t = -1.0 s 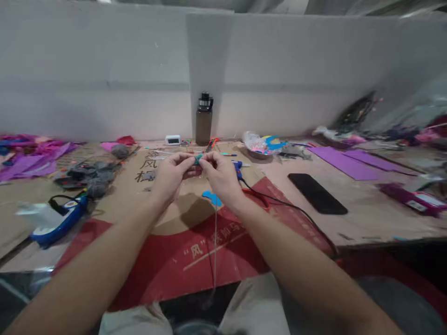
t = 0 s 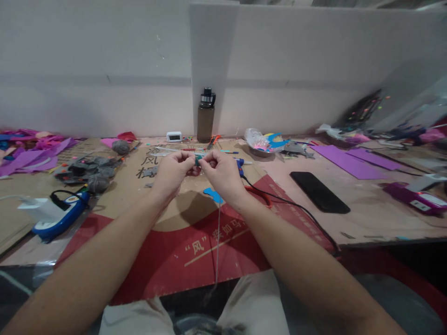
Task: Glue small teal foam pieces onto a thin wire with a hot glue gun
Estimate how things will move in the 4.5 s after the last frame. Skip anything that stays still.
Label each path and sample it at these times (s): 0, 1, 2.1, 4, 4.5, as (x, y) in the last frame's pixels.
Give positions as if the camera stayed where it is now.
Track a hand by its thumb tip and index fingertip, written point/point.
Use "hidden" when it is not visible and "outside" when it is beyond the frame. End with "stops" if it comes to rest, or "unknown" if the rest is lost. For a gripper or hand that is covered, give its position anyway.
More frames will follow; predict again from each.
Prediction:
thin wire with teal foam bud: (198, 160) (201, 162) (200, 163) (174, 151) (177, 152)
blue hot glue gun: (240, 167) (240, 167) (240, 167) hidden (199, 147)
left hand: (199, 159)/(196, 162) (203, 157)/(202, 159) (201, 160)/(199, 160) (172, 149)/(173, 151) (175, 150)/(175, 152)
right hand: (201, 160)/(204, 166) (206, 159)/(203, 156) (205, 159)/(203, 160) unknown

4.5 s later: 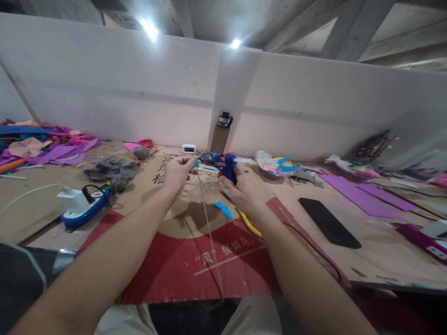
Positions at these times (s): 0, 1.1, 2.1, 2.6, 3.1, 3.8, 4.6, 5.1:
thin wire with teal foam bud: (197, 163) (198, 163) (204, 166) (210, 173) (214, 174) (216, 176) (216, 180) (214, 184)
blue hot glue gun: (223, 163) (223, 164) (244, 169) (251, 184) stops
left hand: (196, 161)/(195, 163) (197, 161)/(196, 163) (202, 164)/(202, 165) (205, 170)/(207, 169) (214, 172)/(211, 173) (215, 175)/(213, 174) (215, 179)/(214, 179) (215, 182)/(214, 182)
right hand: (224, 176)/(223, 167) (223, 177)/(223, 169) (243, 176)/(243, 177) (213, 171)/(220, 172) (219, 174)/(219, 175) (221, 173)/(222, 176) (218, 177)/(219, 180) (218, 182)/(219, 183)

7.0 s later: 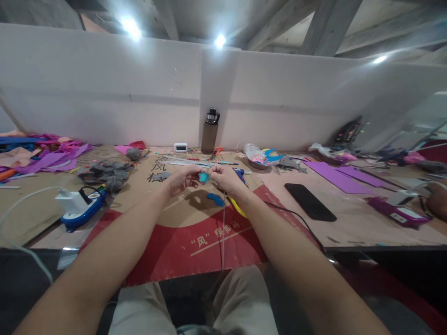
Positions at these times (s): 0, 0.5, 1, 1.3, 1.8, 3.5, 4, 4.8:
thin wire with teal foam bud: (203, 177) (204, 178) (207, 179) (205, 176) (200, 168) (194, 162) stops
blue hot glue gun: (240, 174) (240, 174) (240, 174) (240, 174) (240, 174) (223, 153) (217, 156) (216, 158)
left hand: (203, 169)/(206, 174) (201, 162)/(203, 172) (205, 178)/(209, 177) (203, 175)/(205, 177) (198, 164)/(198, 165) (192, 158)/(191, 161) stops
right hand: (207, 173)/(211, 176) (210, 175)/(211, 177) (210, 177)/(209, 178) (207, 174)/(206, 172) (205, 174)/(205, 177) (221, 164)/(220, 156) (216, 170)/(216, 159) (216, 170)/(215, 161)

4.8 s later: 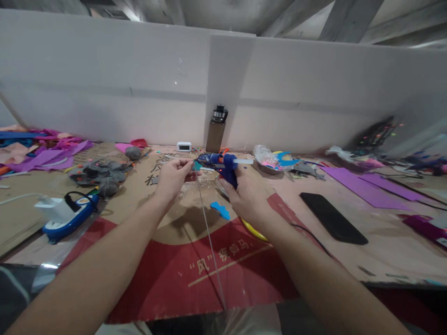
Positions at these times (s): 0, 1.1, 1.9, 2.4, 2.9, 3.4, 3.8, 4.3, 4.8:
thin wire with teal foam bud: (197, 166) (195, 166) (194, 165) (194, 165) (199, 167) (204, 175) (208, 175) (209, 177) (211, 178)
blue hot glue gun: (223, 164) (223, 165) (222, 165) (229, 161) (236, 177) (251, 184) stops
left hand: (196, 160)/(193, 164) (195, 159)/(192, 164) (194, 159)/(191, 163) (192, 161)/(190, 164) (195, 165)/(195, 165) (202, 172)/(202, 172) (209, 171)/(206, 174) (209, 173)/(207, 175) (212, 175)/(210, 176)
right hand: (223, 178)/(222, 166) (222, 179)/(222, 167) (223, 179)/(222, 168) (228, 172)/(228, 168) (242, 176)/(246, 172) (204, 176)/(211, 176) (212, 172)/(214, 177) (212, 173)/(215, 179) (214, 173)/(214, 174)

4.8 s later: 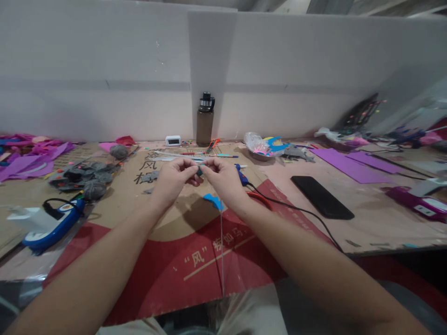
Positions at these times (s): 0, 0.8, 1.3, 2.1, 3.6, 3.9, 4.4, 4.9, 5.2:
thin wire with teal foam bud: (199, 171) (198, 170) (188, 163) (181, 158) (181, 160) (180, 160) (181, 159) stops
blue hot glue gun: (240, 174) (240, 174) (240, 174) (227, 156) (208, 158) (208, 158) (210, 157) (209, 155) (222, 153)
left hand: (200, 168)/(198, 169) (200, 165)/(198, 168) (188, 157)/(186, 161) (179, 152)/(178, 156) stops
right hand: (202, 166)/(202, 167) (201, 169)/(204, 166) (198, 177)/(199, 181) (227, 168)/(228, 163) (212, 171)/(210, 160) (211, 172)/(209, 161) (211, 172)/(209, 159) (213, 170)/(211, 156) (219, 165)/(219, 161)

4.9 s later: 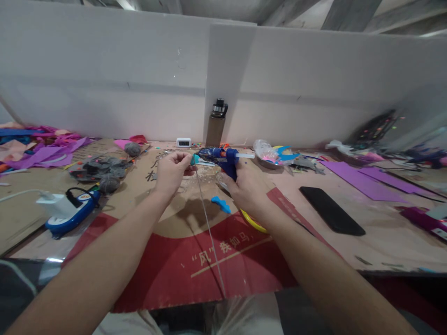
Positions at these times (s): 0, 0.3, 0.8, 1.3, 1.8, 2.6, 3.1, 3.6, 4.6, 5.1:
thin wire with teal foam bud: (195, 159) (197, 159) (202, 163) (209, 168) (210, 170) (212, 175) stops
blue hot glue gun: (223, 158) (234, 156) (254, 176) (254, 176) (254, 176) hidden hidden hidden hidden hidden
left hand: (193, 154)/(192, 159) (195, 155)/(193, 159) (201, 160)/(201, 163) (207, 164)/(205, 167) (212, 166)/(209, 167) (213, 171)/(211, 173) (213, 174)/(213, 175) (217, 173)/(216, 175) (217, 173)/(215, 175) (213, 174)/(213, 173)
right hand: (225, 172)/(223, 159) (230, 169)/(231, 165) (235, 163)/(240, 167) (214, 170)/(217, 170) (216, 171)/(216, 174) stops

